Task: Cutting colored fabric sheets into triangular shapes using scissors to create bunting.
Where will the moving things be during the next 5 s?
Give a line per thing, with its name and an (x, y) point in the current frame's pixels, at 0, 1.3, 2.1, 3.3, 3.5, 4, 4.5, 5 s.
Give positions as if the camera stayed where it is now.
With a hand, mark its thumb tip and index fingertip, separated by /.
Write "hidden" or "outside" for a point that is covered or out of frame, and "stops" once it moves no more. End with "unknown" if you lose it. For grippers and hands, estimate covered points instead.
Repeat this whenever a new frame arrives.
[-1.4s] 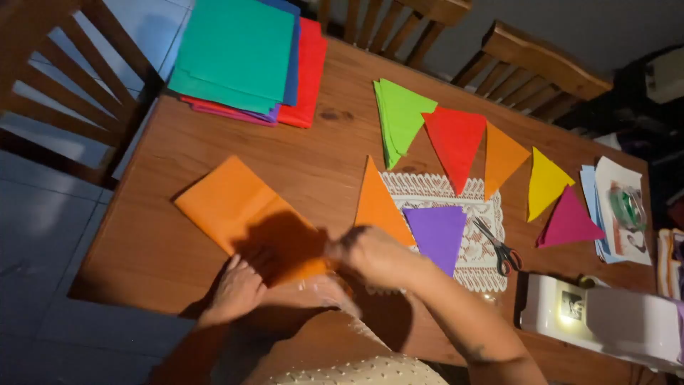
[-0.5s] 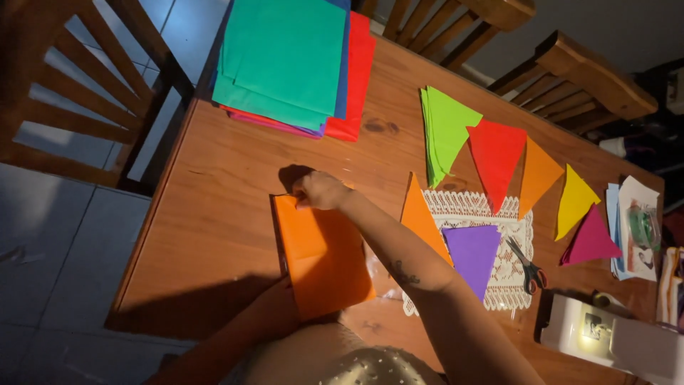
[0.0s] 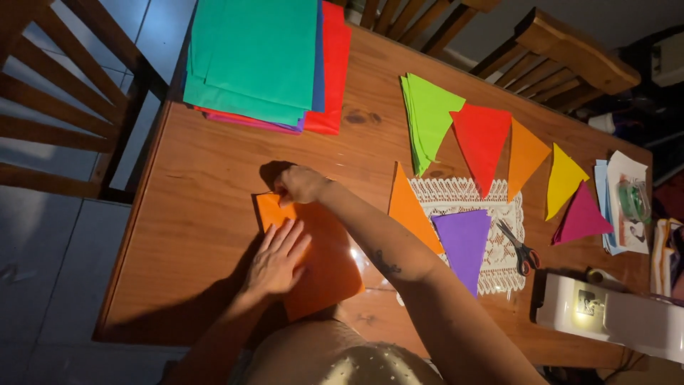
folded orange fabric sheet: (310, 255) (312, 230) (324, 238) (324, 244) (323, 243) (318, 244) stops
orange fabric triangle: (408, 212) (408, 212) (408, 212) (403, 230) (407, 229) (397, 228) (388, 230) (388, 230)
orange fabric triangle: (524, 156) (524, 156) (524, 156) (524, 156) (524, 156) (524, 156) (516, 163) (437, 219)
left hand: (303, 268)/(310, 237) (304, 255)/(307, 223) (326, 244)/(328, 213) (300, 219)/(290, 215) (295, 220)/(286, 218) (290, 224)/(286, 222) unknown
right hand: (277, 205)/(283, 195) (310, 259)/(314, 228) (346, 307)/(342, 289) (434, 249)/(437, 245) (443, 246)/(446, 241) (453, 236)/(454, 233) (510, 203)/(510, 208) (432, 272)/(432, 276)

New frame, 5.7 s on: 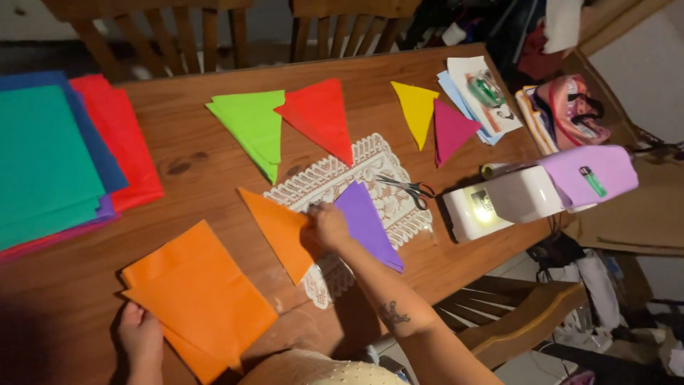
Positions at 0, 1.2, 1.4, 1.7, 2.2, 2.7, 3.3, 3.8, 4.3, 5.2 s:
folded orange fabric sheet: (203, 294) (202, 300) (197, 306) (188, 325) (208, 361) (214, 378) outside (201, 368) (209, 361) (218, 358)
orange fabric triangle: (286, 233) (359, 135) stops
orange fabric triangle: (192, 305) (200, 287) (204, 294) (202, 308) (216, 338) (222, 355) (226, 368) (213, 344) (219, 336) (231, 329)
left hand: (154, 304)/(151, 293) (157, 293)/(151, 283) (157, 307)/(158, 294) (149, 331)/(155, 344) (165, 371)/(177, 357) outside outside/(182, 371) outside/(123, 370) outside/(135, 360) (128, 370)/(148, 366)
right hand: (304, 230)/(309, 220) (183, 300)/(168, 266) (174, 305)/(175, 280) (171, 331)/(180, 313) (183, 363)/(192, 341) (190, 383)/(208, 363) outside/(214, 366) (258, 336)/(249, 281) (266, 335)/(271, 317) (272, 284)/(292, 278)

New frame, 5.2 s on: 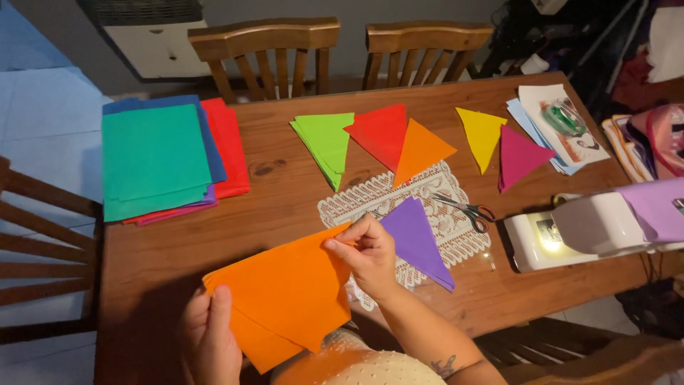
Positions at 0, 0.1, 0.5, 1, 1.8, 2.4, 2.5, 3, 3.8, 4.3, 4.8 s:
folded orange fabric sheet: (280, 297) (280, 296) (283, 292) (263, 290) (278, 281) (279, 287) (280, 285) (278, 286) (278, 301) stops
orange fabric triangle: (291, 287) (290, 286) (292, 286) (266, 285) (272, 279) (275, 281) (276, 281) (273, 282) stops
scissors with black and red handles: (468, 210) (468, 210) (468, 210) (468, 210) (468, 210) (468, 210) (468, 210) (468, 210) (469, 217) (450, 216) (381, 370)
left hand: (219, 290)/(231, 295) (218, 290)/(228, 307) (222, 286)/(232, 291) (282, 235)/(279, 230) (329, 268)/(331, 247) (330, 272)/(325, 250) (330, 271)/(325, 252) (326, 271)/(326, 249) (322, 278)/(324, 250) (357, 262)/(361, 236) (327, 290)/(330, 264)
right hand: (328, 244)/(344, 242) (329, 242)/(345, 240) (332, 236)/(337, 203) (320, 280)/(322, 275) (335, 293)/(337, 293) (337, 293)/(342, 296) (336, 293)/(341, 298) (341, 292)/(340, 294) (470, 217)/(472, 213) (463, 228)/(466, 226) (367, 366)/(380, 377)

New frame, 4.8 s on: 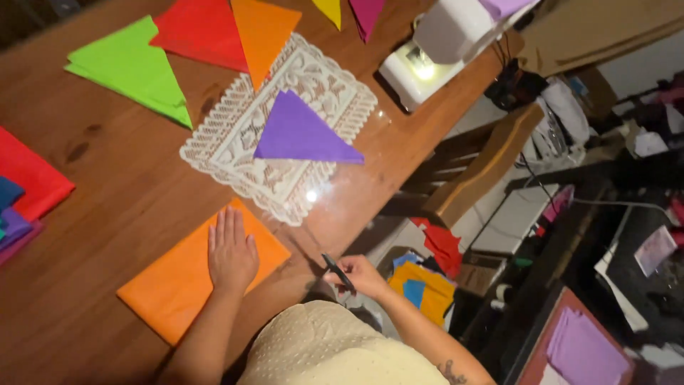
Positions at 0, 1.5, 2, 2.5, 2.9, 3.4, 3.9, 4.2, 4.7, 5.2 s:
scissors with black and red handles: (338, 272) (311, 214) stops
left hand: (251, 237)/(237, 212) (251, 242)/(241, 230) (208, 294)/(200, 267) (190, 326)/(162, 294) (192, 328)/(161, 294) (192, 328)/(150, 292) (190, 330)/(151, 293) (188, 326)/(158, 294) (253, 253)/(246, 226) (265, 256)/(246, 223)
right hand: (323, 277)/(340, 278) (261, 265)/(258, 250) (233, 280)/(228, 270) (204, 302)/(198, 290) (197, 306)/(186, 296) (193, 310)/(181, 299) (191, 309)/(179, 300) (192, 315)/(181, 298) (216, 305)/(218, 300) (318, 245)/(316, 232)

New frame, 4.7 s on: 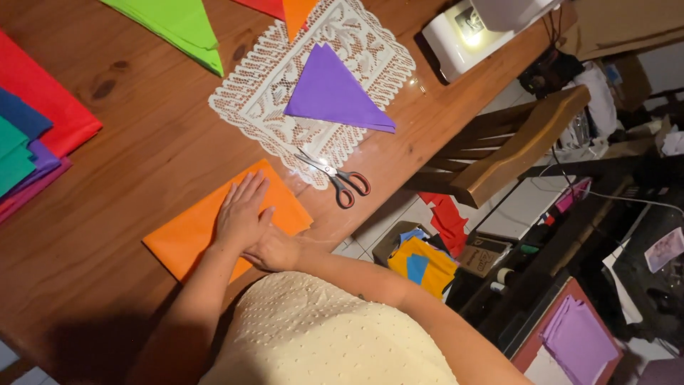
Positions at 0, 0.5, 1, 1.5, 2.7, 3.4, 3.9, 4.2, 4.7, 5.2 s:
folded orange fabric sheet: (228, 229) (228, 229) (228, 229) (228, 229) (229, 228) (231, 226) (231, 227) (231, 227) (231, 229) (240, 237)
orange fabric triangle: (212, 216) (212, 216) (212, 216) (212, 216) (214, 216) (216, 213) (215, 214) (215, 214) (216, 216) (225, 224)
scissors with black and red handles: (336, 176) (334, 175) (333, 167) (352, 239) (330, 242) (327, 238) (327, 237) (323, 231) (320, 231) (326, 238)
left hand: (273, 209)/(267, 181) (285, 213)/(268, 178) (287, 212)/(267, 177) (289, 210)/(266, 175) (288, 208)/(268, 174) (289, 209)/(267, 175) (288, 210)/(267, 175) (287, 209)/(267, 176) (285, 214)/(268, 179) (294, 227)/(279, 190)
right hand: (236, 256)/(237, 252) (338, 208)/(337, 194) (346, 196)/(356, 179) (350, 255)/(361, 258) (325, 261)/(344, 265) (329, 257)/(342, 262) (329, 254)/(340, 260) (327, 252)/(336, 257) (325, 252)/(334, 256) (325, 258)/(337, 262)

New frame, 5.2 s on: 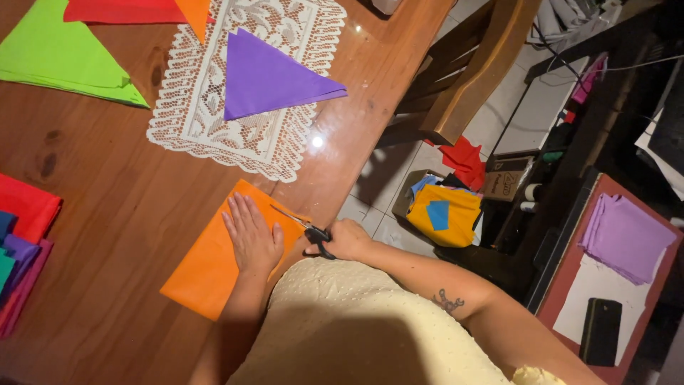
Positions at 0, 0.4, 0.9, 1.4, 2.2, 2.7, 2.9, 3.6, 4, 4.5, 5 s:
folded orange fabric sheet: (233, 253) (242, 256) (249, 262) (249, 263) (251, 263) (251, 264) (251, 263) (250, 262) (247, 261) (228, 241) (224, 237)
orange fabric triangle: (220, 244) (229, 247) (237, 252) (237, 253) (239, 253) (239, 254) (239, 253) (238, 253) (234, 250) (219, 228) (221, 223)
scissors with black and red handles: (310, 229) (312, 230) (313, 232) (310, 230) (308, 231) (303, 230) (302, 228) (296, 220) (360, 204) (413, 199) (308, 229)
thin orange fabric strip: hidden hidden hidden hidden hidden hidden hidden (282, 203) (364, 196) hidden hidden
left hand: (278, 227)/(249, 198) (285, 231)/(256, 201) (290, 236)/(262, 206) (293, 238)/(265, 208) (295, 241)/(267, 210) (295, 241)/(268, 211) (295, 245)/(269, 210) (297, 243)/(270, 210) (294, 239)/(270, 207) (286, 243)/(281, 203) (282, 256)/(290, 218)
right hand: (313, 250)/(330, 248) (318, 249)/(333, 249) (318, 250)/(330, 251) (315, 248)/(331, 253) (313, 246)/(326, 251) (308, 244)/(320, 250) (306, 241)/(317, 249) (300, 230)/(312, 237) (370, 227)/(384, 210) (431, 223)/(434, 197) (326, 236)/(310, 212)

